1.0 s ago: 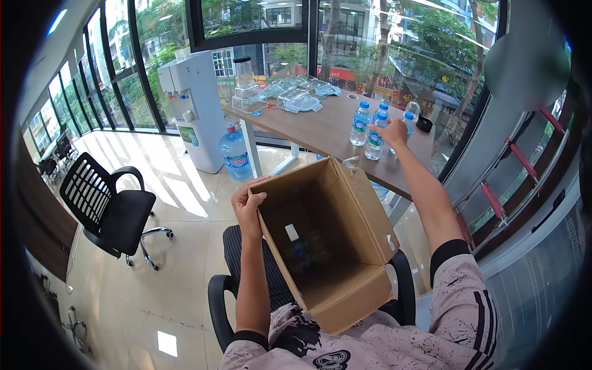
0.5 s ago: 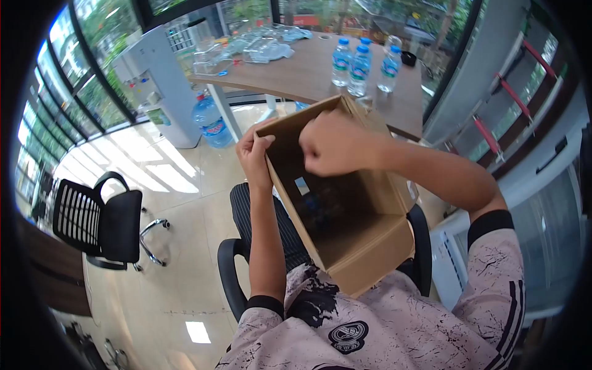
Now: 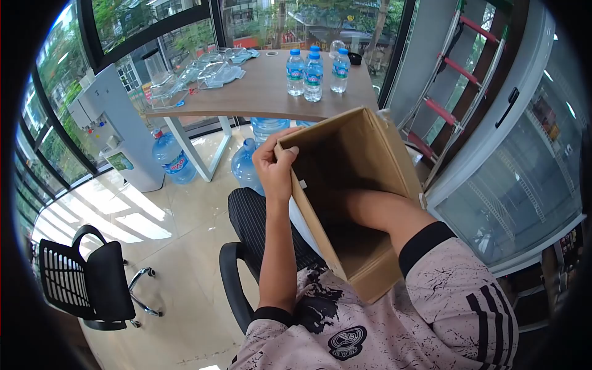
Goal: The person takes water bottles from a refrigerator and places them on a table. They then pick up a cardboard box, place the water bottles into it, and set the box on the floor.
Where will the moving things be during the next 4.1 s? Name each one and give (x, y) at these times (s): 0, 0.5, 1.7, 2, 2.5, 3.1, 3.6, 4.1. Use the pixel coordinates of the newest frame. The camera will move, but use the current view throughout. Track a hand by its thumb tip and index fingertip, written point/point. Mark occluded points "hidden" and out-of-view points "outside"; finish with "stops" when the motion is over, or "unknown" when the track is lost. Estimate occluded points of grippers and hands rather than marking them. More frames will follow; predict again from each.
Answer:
open cardboard box: (350, 199) (335, 188) (312, 198) (334, 199) (344, 194) (196, 162) (179, 215) (205, 238)
small water bottle with blue cap: hidden (314, 168) (335, 79) stops
small water bottle with blue cap: hidden hidden hidden hidden hidden (406, 83) (364, 87) (358, 86)
left hand: (293, 151)/(296, 131) (268, 145)/(270, 129) (234, 176)/(231, 156) (266, 161)/(266, 141) (291, 142)/(286, 130) (121, 168)/(118, 168) (152, 248)/(151, 255) (196, 269)/(196, 270)
right hand: (307, 213)/(301, 203) (320, 180)/(313, 155) (306, 106)/(308, 95) (315, 224)/(306, 221) (330, 224)/(319, 215) (410, 79)/(411, 63) (360, 88)/(368, 74) (352, 107)/(362, 97)

